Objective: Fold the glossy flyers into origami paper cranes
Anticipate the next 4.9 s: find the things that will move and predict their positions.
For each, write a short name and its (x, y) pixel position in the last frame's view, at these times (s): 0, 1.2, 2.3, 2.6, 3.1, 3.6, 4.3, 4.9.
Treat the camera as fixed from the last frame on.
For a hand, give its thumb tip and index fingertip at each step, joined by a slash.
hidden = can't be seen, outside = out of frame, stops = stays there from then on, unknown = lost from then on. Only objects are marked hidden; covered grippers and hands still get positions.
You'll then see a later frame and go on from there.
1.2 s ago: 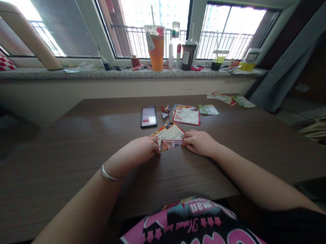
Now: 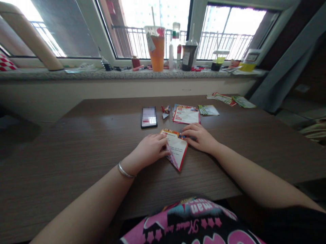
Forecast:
glossy printed flyer being folded: (175, 147) (175, 146) (176, 136) (178, 137) (182, 136) (183, 135) stops
left hand: (170, 152)/(167, 148) (179, 170)/(172, 142) (171, 149)/(174, 140) (170, 147)/(172, 146) (170, 149)/(175, 142) (173, 155)/(176, 140) (177, 159)/(178, 139) (178, 159)/(180, 142)
right hand: (185, 139)/(180, 137) (185, 149)/(176, 141) (184, 146)/(180, 146) (185, 147)/(182, 147) (188, 146)/(184, 146) (190, 144)/(187, 144) (188, 134)/(191, 137) (186, 133)/(190, 134)

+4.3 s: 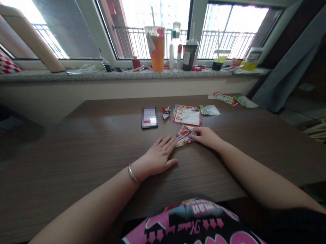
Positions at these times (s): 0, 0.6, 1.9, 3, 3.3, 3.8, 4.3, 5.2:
left hand: (178, 161)/(179, 141) (179, 162)/(181, 144) (173, 156)/(179, 144) (176, 156)/(182, 142) (176, 156)/(183, 141) (174, 150)/(180, 141) (174, 146)/(179, 141) (175, 145)/(180, 140)
right hand: (189, 136)/(192, 138) (187, 135)/(191, 136) (189, 134)/(189, 134) (193, 132)/(194, 131) (187, 134)/(187, 133) (182, 136)/(184, 138) stops

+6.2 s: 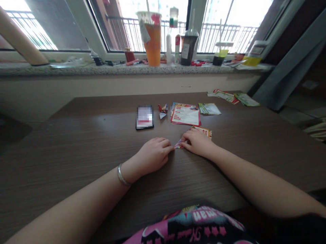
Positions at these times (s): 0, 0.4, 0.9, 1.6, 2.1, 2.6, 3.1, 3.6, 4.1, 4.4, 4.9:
glossy printed flyer being folded: (182, 141) (182, 141) (182, 141) (181, 141) (181, 142) (180, 143) (177, 138) stops
left hand: (167, 155)/(174, 151) (166, 154)/(173, 151) (169, 154)/(179, 151) (171, 154)/(178, 149) (168, 153)/(176, 151) (164, 152)/(172, 153) (172, 155)/(174, 155) (174, 156)/(174, 149) (174, 156)/(178, 142) stops
right hand: (179, 144)/(184, 144) (180, 144)/(185, 144) (179, 145)/(184, 145) (179, 144)/(182, 145) (179, 145)/(183, 145) (178, 148)/(182, 147) (177, 146)/(177, 131) (177, 142)/(178, 124) (180, 135)/(181, 130) (181, 133)/(184, 134) (180, 132)/(183, 134)

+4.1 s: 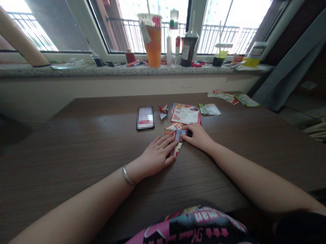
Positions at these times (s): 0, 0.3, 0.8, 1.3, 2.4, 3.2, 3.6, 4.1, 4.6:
glossy printed flyer being folded: (177, 137) (177, 138) (178, 138) (174, 137) (176, 135) (169, 133) stops
left hand: (176, 156)/(179, 142) (175, 156)/(179, 142) (175, 156)/(178, 141) (174, 158)/(176, 142) (177, 153)/(179, 139) (173, 151)/(171, 136) stops
right hand: (181, 136)/(181, 130) (182, 134)/(184, 134) (181, 133)/(184, 135) (178, 133)/(181, 134) (179, 131)/(182, 130) (171, 147)/(176, 142) (172, 145)/(177, 140) (175, 137)/(179, 133) (177, 133)/(180, 130)

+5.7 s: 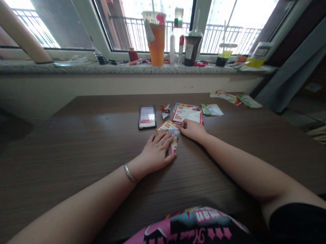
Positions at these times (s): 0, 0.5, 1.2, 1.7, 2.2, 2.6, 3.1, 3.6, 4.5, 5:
glossy printed flyer being folded: (173, 135) (173, 137) (174, 138) (173, 138) (173, 137) (173, 137) (173, 139) (174, 145) (177, 145) (178, 147)
left hand: (176, 154)/(174, 138) (174, 160)/(174, 138) (174, 164)/(174, 139) (175, 164)/(174, 139) unknown
right hand: (181, 128)/(183, 129) (179, 132)/(183, 130) (174, 155)/(180, 144) (179, 137)/(186, 134) (181, 128)/(185, 127) (183, 130)/(184, 126) (181, 147)/(180, 138) (182, 145)/(178, 131) (189, 135)/(185, 132) (186, 148)/(181, 141)

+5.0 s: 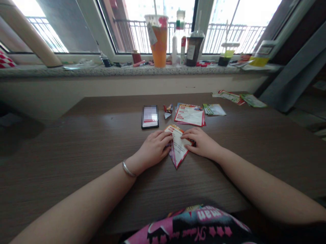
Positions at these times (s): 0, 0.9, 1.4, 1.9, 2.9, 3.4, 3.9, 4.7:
glossy printed flyer being folded: (177, 144) (176, 145) (176, 145) (174, 144) (173, 144) (173, 136) stops
left hand: (171, 147)/(175, 140) (170, 146)/(168, 146) (167, 150)/(171, 145) (154, 149)/(154, 149) (154, 145)/(156, 145) (155, 145)/(155, 145) (161, 142)/(153, 145) (162, 142)/(158, 139)
right hand: (185, 146)/(180, 139) (186, 148)/(180, 139) (189, 147)/(182, 142) (194, 146)/(185, 143) (194, 143)/(187, 144) (195, 141)/(190, 143) (192, 140)/(189, 138) (185, 140)/(188, 138)

